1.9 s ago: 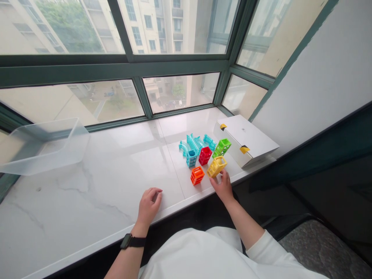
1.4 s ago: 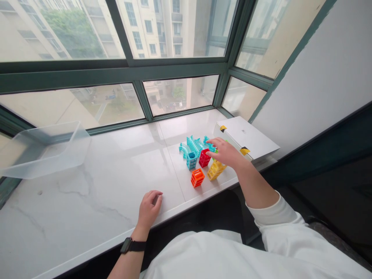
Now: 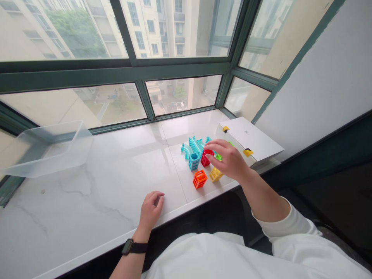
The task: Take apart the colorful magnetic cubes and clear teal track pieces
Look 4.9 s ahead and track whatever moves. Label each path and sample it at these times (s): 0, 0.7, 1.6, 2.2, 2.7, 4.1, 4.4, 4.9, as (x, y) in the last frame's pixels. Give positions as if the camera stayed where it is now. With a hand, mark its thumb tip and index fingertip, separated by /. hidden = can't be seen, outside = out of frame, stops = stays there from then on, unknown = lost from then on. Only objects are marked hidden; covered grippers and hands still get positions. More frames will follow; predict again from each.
orange magnetic cube: (201, 177) (201, 177) (144, 198) (145, 187) (140, 181) (138, 184) (129, 185) (139, 185)
orange magnetic cube: (198, 183) (198, 183) (156, 192) (156, 186) (156, 187) (152, 200) stops
blue magnetic cube: (194, 157) (194, 157) hidden hidden hidden (133, 169) (134, 168) (152, 186)
blue magnetic cube: (194, 162) (194, 162) (194, 162) (194, 162) (194, 162) (142, 170) (143, 169) (160, 183)
blue magnetic cube: (194, 167) (194, 167) (194, 167) (194, 167) (194, 167) (150, 171) (151, 169) (167, 181)
left hand: (162, 197)/(164, 197) (162, 197)/(164, 196) (151, 197)/(145, 193) (149, 190)/(144, 182) (141, 188)/(146, 177) (156, 196)/(142, 176) (153, 197)/(140, 177) (157, 194)/(151, 177)
right hand: (208, 155)/(203, 150) (201, 194)/(209, 181) (157, 198)/(153, 186) (156, 188)/(152, 175) (154, 192)/(153, 178) (149, 178)/(153, 162) (154, 175)/(153, 168) (170, 185)/(165, 176)

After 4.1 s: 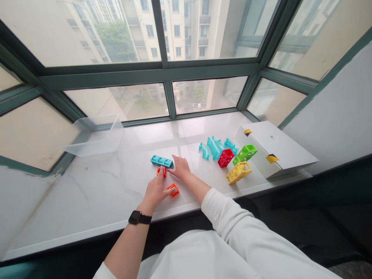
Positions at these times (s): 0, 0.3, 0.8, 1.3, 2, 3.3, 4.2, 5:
orange magnetic cube: (162, 171) (154, 170) (167, 173) stops
orange magnetic cube: (173, 190) (173, 190) (173, 190) (173, 190) (173, 190) (164, 194) hidden (151, 183)
blue magnetic cube: (155, 160) (155, 159) (169, 176) (170, 176) (172, 173) (181, 176) stops
blue magnetic cube: (162, 161) (163, 161) (177, 176) hidden hidden (163, 184) (162, 184) hidden
blue magnetic cube: (169, 164) (170, 162) (184, 175) (182, 174) (181, 170) (179, 187) (173, 187) (170, 184)
left hand: (173, 187)/(162, 167) (171, 188)/(160, 168) (174, 185)/(170, 169) (174, 183)/(171, 171) (167, 180)/(170, 169) (167, 191)/(161, 177) (159, 188)/(164, 178) (172, 183)/(164, 174)
right hand: (168, 170)/(173, 156) (172, 168)/(172, 161) (186, 179)/(182, 170) (179, 178)/(179, 170) (177, 172)/(177, 167) (179, 192)/(176, 183) (178, 187)/(174, 182) (236, 173)/(254, 165)

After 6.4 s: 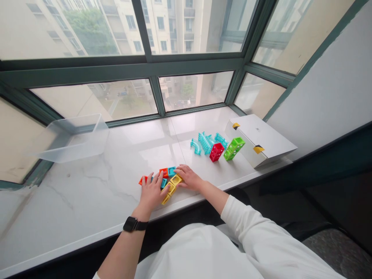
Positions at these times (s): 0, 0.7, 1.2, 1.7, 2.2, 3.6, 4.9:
orange magnetic cube: (164, 173) (165, 174) (160, 197) stops
orange magnetic cube: (143, 181) (143, 181) (149, 176) (156, 171) (165, 170) (143, 177) (143, 177)
yellow magnetic cube: (171, 188) (149, 200) stops
yellow magnetic cube: (176, 181) (168, 197) stops
yellow magnetic cube: hidden (172, 158) (167, 166) (164, 175) stops
red magnetic cube: (218, 150) (218, 150) (218, 150) (218, 150) (218, 149) (170, 178) (171, 187)
red magnetic cube: hidden hidden hidden hidden hidden (177, 171) (168, 165)
left hand: (168, 185)/(164, 172) (165, 190)/(170, 178) (164, 190)/(168, 178) (166, 181)/(157, 170) (175, 181)/(169, 170) (163, 185)/(159, 171) (166, 189)/(167, 173)
right hand: (175, 185)/(173, 172) (170, 158)/(170, 156) (166, 166)/(163, 164) (183, 168)/(180, 165) (213, 155)/(225, 148) (180, 173)/(171, 166) (166, 168)/(163, 160)

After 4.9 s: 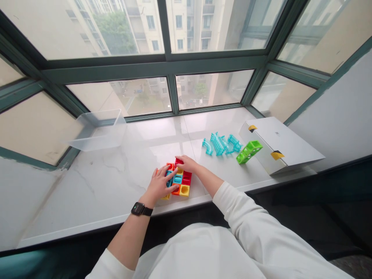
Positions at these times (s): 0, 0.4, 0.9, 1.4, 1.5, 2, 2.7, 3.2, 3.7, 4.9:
green magnetic cube: (255, 146) (255, 146) (254, 147) (191, 168) (173, 179) (163, 176) (153, 173) (157, 174) (163, 178) (161, 176)
green magnetic cube: hidden hidden hidden hidden hidden (155, 181) (146, 180) (147, 182) hidden (145, 178)
green magnetic cube: hidden hidden hidden hidden (186, 175) (187, 170) (189, 164) (187, 164) stops
green magnetic cube: (242, 159) (242, 159) (242, 158) (203, 170) (202, 171) (197, 171) (191, 172) (191, 173) (191, 173) (192, 179)
left hand: (176, 185)/(178, 170) (175, 177)/(174, 164) (171, 176)/(177, 166) (171, 179)/(166, 164) (175, 183)/(171, 165) (160, 177)/(158, 173) (147, 177)/(148, 175) (154, 179)/(150, 172) (164, 183)/(162, 170) (149, 175)/(143, 172)
right hand: (177, 165)/(175, 157) (183, 161)/(180, 153) (245, 153)/(261, 149) (201, 174)/(197, 161) (187, 179)/(179, 164) (174, 179)/(172, 164) (190, 164)/(187, 155) (184, 167)/(188, 163) (189, 164)/(185, 163) (192, 179)/(190, 169)

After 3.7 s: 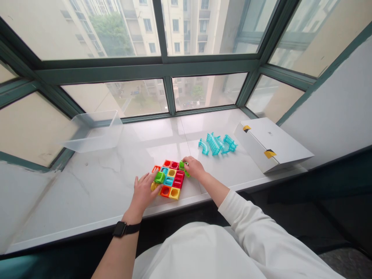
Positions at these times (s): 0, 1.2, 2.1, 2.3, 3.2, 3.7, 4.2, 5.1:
green magnetic cube: (187, 173) (188, 178) (189, 172) (178, 169) (174, 170) stops
curved teal track piece: (203, 146) (203, 146) (203, 146) (203, 146) (203, 146) (200, 147) (196, 147) (189, 162)
straight teal track pieces: (214, 144) (214, 144) (214, 144) (214, 144) (214, 144) (215, 145) (208, 149) (202, 168)
curved teal track piece: (230, 143) (230, 143) (230, 143) (230, 143) (229, 144) (226, 146) (218, 151) (210, 162)
left hand: (160, 183)/(158, 170) (146, 175)/(140, 173) (157, 184)/(152, 174) (175, 192)/(172, 180) (192, 172)/(190, 162) unknown
right hand: (186, 164)/(182, 163) (188, 179)/(186, 169) (188, 175)/(189, 167) (178, 173)/(177, 164) (223, 135)/(227, 134) (220, 138)/(225, 135) (213, 150)/(215, 143) (207, 167)/(209, 158)

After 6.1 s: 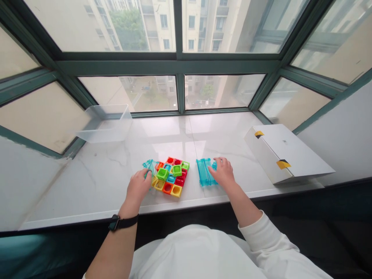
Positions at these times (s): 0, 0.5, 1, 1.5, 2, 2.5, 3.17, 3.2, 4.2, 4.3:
curved teal track piece: (149, 165) (150, 167) (151, 166) (152, 163) (155, 165) (151, 167) (145, 172) (144, 173) (144, 173) hidden
straight teal track pieces: (205, 172) (202, 172) (199, 171) (199, 170) (199, 170) (199, 170) (199, 170) (199, 170) (198, 158) (190, 160)
clear teal track piece: hidden hidden hidden hidden (166, 172) (166, 173) (168, 176) (168, 176) (167, 158) (154, 161)
left hand: (150, 172)/(152, 173) (151, 175)/(152, 173) (152, 171)/(153, 171) (150, 168)/(151, 166) (156, 168)/(151, 163) (156, 170)/(153, 166) (160, 168)/(160, 164) (168, 168)/(169, 165) (165, 164)/(162, 151) (152, 166)/(152, 158)
right hand: (210, 167)/(213, 160) (200, 171)/(207, 168) (201, 170)/(205, 171) (204, 166)/(206, 169) (175, 165)/(178, 169) (178, 166)/(181, 163) (219, 169)/(221, 166) (218, 169)/(220, 166) (203, 161)/(200, 164) (196, 161)/(194, 165)

